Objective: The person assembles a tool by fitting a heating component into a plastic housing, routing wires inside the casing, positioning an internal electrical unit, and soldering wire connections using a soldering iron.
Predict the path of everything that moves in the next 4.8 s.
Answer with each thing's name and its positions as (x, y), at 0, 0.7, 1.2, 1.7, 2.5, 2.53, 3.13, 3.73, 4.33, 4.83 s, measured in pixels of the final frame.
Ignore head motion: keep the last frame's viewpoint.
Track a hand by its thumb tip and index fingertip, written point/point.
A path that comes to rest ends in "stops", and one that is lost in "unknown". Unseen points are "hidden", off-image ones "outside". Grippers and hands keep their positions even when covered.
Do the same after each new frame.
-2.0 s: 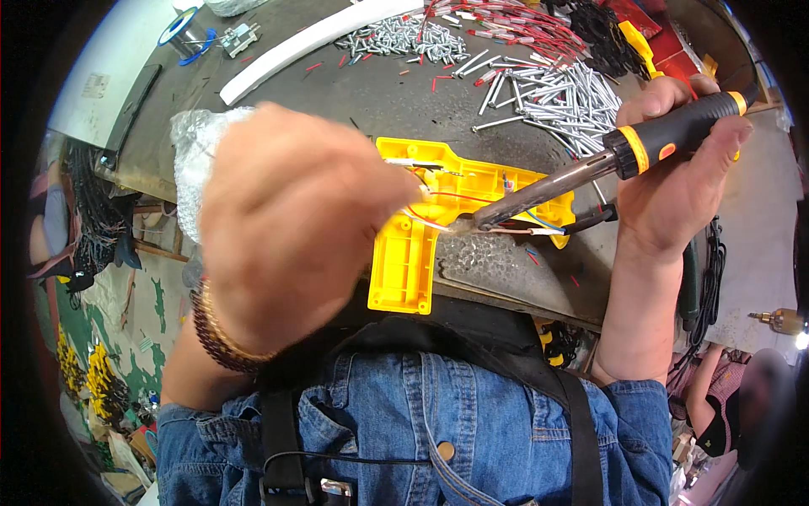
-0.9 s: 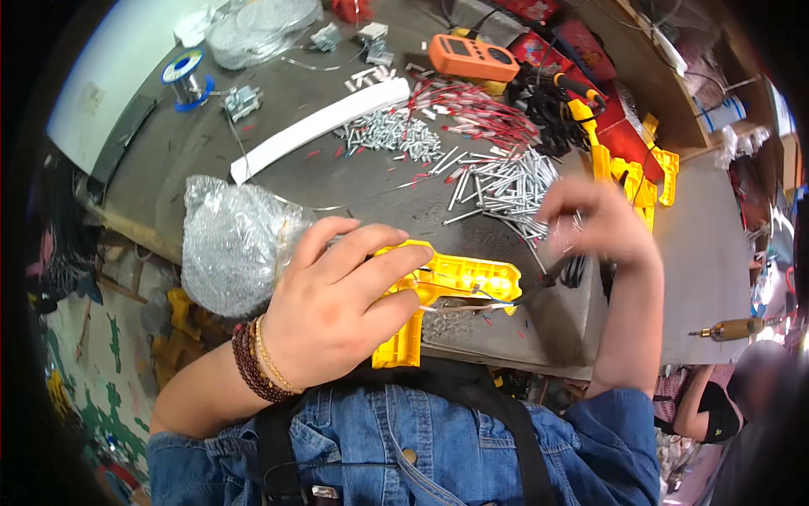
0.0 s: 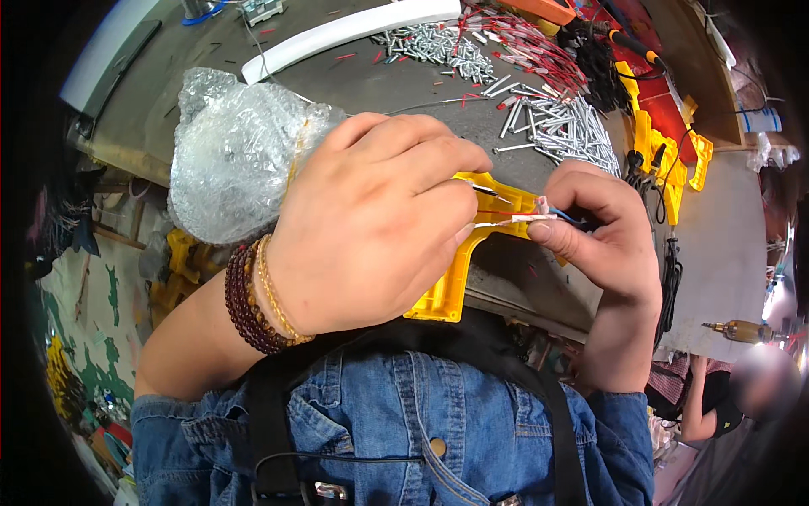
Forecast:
yellow tool housing with bubble-wrapped heating head: (473, 213) (475, 213) (471, 215) (464, 217) (468, 207) (467, 196) (454, 206) (454, 206) (465, 213) (445, 202)
black power cord: (582, 224) (573, 226) (565, 224) (578, 189) (562, 196) stops
small indicator lamp with red leads: (542, 206) (547, 220) (545, 207) (540, 178) (522, 140) stops
left hand: (445, 228)/(444, 212) (447, 228)/(446, 216) (444, 232)/(442, 220) (432, 232)/(442, 217) (399, 245)/(466, 177) (403, 244)/(470, 175) outside (577, 477)/outside (320, 247)/(342, 192) (333, 232)/(357, 135)
right hand: (522, 239)/(528, 214) (528, 239)/(527, 221) (507, 231)/(511, 216) (534, 202)/(531, 176) (432, 264)/(435, 248) (429, 261)/(432, 245) (517, 324)/(511, 300) (621, 452)/(634, 379) (558, 298)/(537, 268) (564, 268)/(545, 242)

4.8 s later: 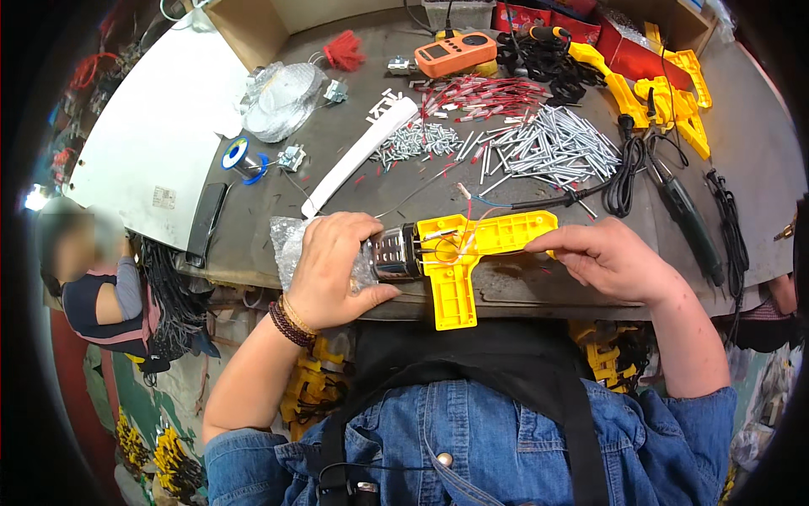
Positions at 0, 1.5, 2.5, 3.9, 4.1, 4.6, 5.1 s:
yellow tool housing with bubble-wrapped heating head: (458, 248) (457, 252) (459, 240) (460, 230) stops
metal thermostat with probe: hidden (565, 319) hidden (478, 238) (469, 283) (457, 294) (451, 293)
left hand: (391, 291)/(379, 230) (391, 295)/(381, 237) (393, 287)/(414, 248) (441, 301)/(439, 293) (439, 309)/(428, 299) (435, 314)/(430, 298) (438, 322)/(423, 291)
right hand: (565, 259)/(536, 245) (521, 285)/(493, 279) (481, 281)/(444, 241) (486, 261)/(475, 218) (481, 299)/(466, 259) (470, 312)/(455, 275) (463, 306)/(451, 274)

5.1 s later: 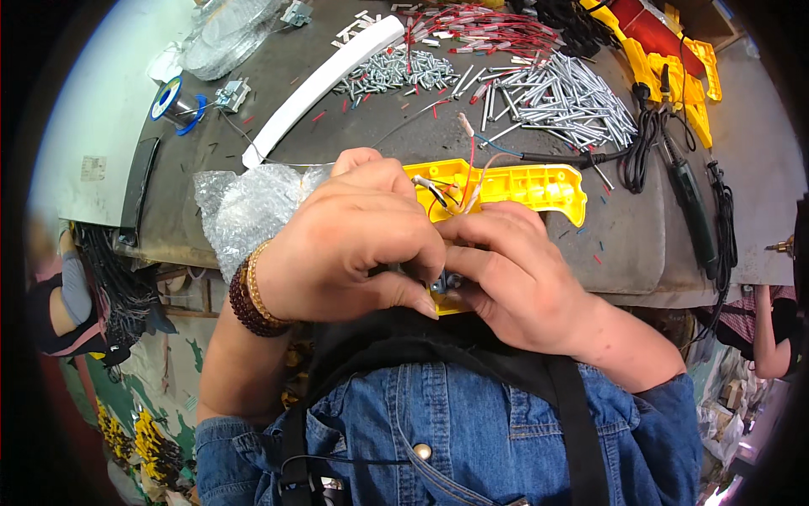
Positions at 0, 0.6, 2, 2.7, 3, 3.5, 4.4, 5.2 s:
black and yellow soldering iron: hidden hidden hidden outside outside (649, 47) (634, 92) (603, 148)
metal thermostat with probe: (445, 278) (453, 267) (451, 252) (445, 253) (448, 257) (454, 247) (447, 263) (449, 258)
strand of solder wire: (316, 164) (316, 164) (316, 164) (364, 157) (266, 247) (271, 237) (273, 223) (225, 230)
left hand: (428, 318)/(408, 279) (424, 323)/(402, 282) (432, 321)/(422, 277) (359, 140)/(351, 113) (440, 309)/(440, 248) (429, 291)/(456, 227) (429, 294)/(452, 239) (356, 270)/(353, 257)
right hand: (457, 293)/(445, 253) (464, 293)/(453, 258) (459, 291)/(444, 259) outside outside (698, 79)/(677, 57) (659, 95)/(637, 90) (673, 111)/(644, 97)

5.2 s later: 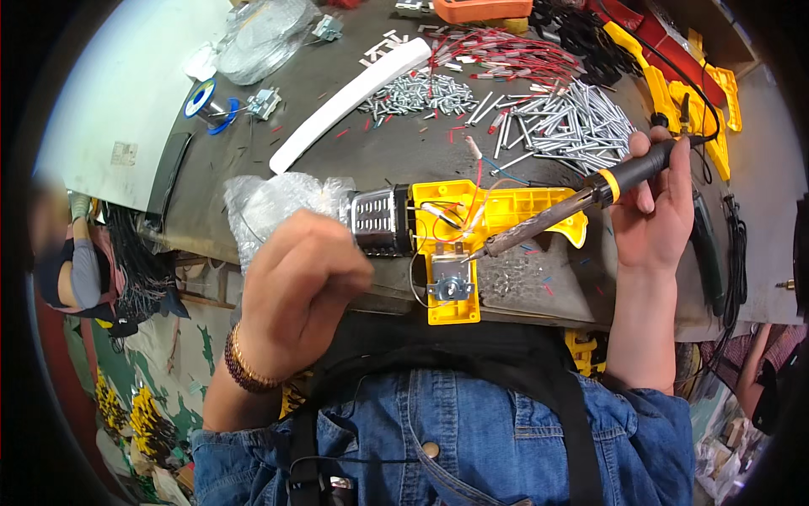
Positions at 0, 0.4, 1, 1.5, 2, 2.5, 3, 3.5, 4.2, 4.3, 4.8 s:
black and yellow soldering iron: (602, 190) (587, 190) (596, 192) (590, 195) (591, 196) (590, 199) (589, 201) (592, 201) (596, 199) (594, 203) (587, 198)
strand of solder wire: (250, 231) (265, 221) (264, 216) (267, 213) (265, 211) (276, 206) (284, 204) (410, 257) (383, 248) stops
left hand: (367, 282)/(364, 270) (391, 240)/(391, 229) (396, 235)/(394, 225) (397, 235)/(398, 225) (395, 236)/(397, 224) (409, 238)/(416, 219) (417, 240)/(428, 217) (387, 256)/(400, 229) (430, 231)/(437, 218) (427, 231)/(434, 216) (435, 220)/(434, 207)
right hand: (688, 148)/(660, 133) (681, 150)/(650, 131) (692, 156)/(662, 136) (690, 163)/(656, 137) (694, 169)/(661, 135) (703, 174)/(664, 138) (703, 175)/(664, 142) unknown

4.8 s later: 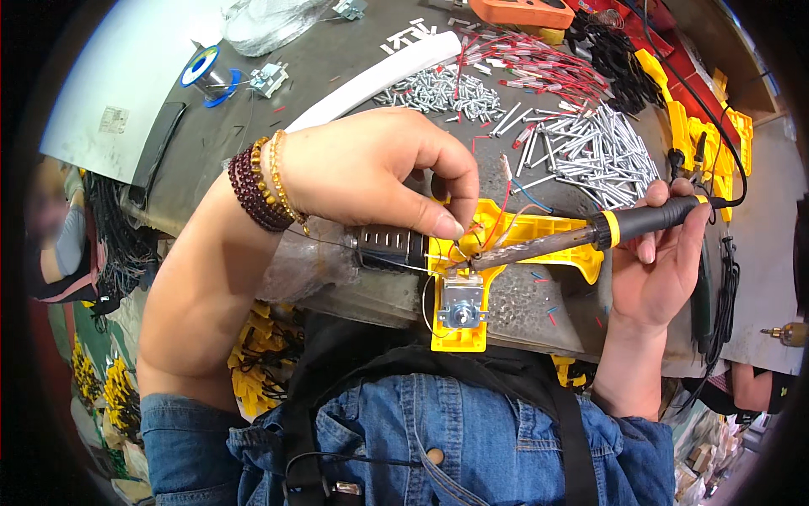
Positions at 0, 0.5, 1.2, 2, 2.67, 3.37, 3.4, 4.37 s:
black and yellow soldering iron: (603, 230) (609, 236) (618, 245) (611, 244) (621, 245) (626, 243) (626, 243) (634, 240)
left hand: (450, 240)/(448, 224) (453, 234)/(476, 229) (454, 240)/(487, 228) (455, 245)/(485, 230) stops
right hand: (708, 213)/(683, 177) (709, 216)/(684, 181) (720, 223)/(693, 185) (689, 214)/(685, 181) (699, 219)/(693, 184) (704, 218)/(697, 187) (705, 218)/(698, 187) (712, 212)/(699, 190)

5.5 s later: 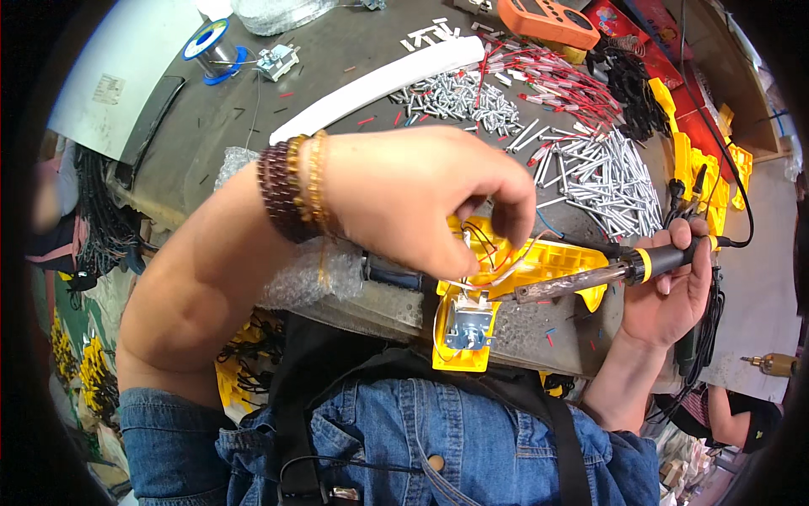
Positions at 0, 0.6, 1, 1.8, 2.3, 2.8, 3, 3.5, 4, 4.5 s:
black and yellow soldering iron: (635, 266) (616, 257) (614, 257) (614, 257) (615, 256) (607, 253) (609, 252) (611, 250) (610, 253) (615, 255)
strand of solder wire: (386, 263) (279, 175) (282, 173) (298, 170) (315, 169) (283, 111) stops
black power cord: (594, 244) (594, 244) (594, 244) (594, 244) (594, 244) (594, 244) (588, 245) (600, 249) (578, 238) (569, 240)
small indicator lamp with red leads: hidden (533, 191) (533, 191) (533, 191) (533, 191) (536, 201) (533, 219) (540, 230) hidden hidden
left hand: (467, 260)/(495, 238) (416, 292)/(422, 272) (425, 267)/(437, 257) (434, 276)/(450, 265) (445, 281)/(459, 268) (536, 209)/(538, 194) (543, 214)/(544, 213) (542, 230)/(539, 218) (495, 266)/(481, 240) (480, 271)/(474, 253)
right hand: (708, 248)/(701, 227) (691, 236)/(686, 216) (691, 235)/(685, 214) (692, 238)/(685, 217) (692, 239)/(687, 216) (687, 235)/(682, 212) (691, 238)/(686, 214) (687, 232)/(683, 212) (689, 234)/(683, 211) (692, 238)/(688, 217)

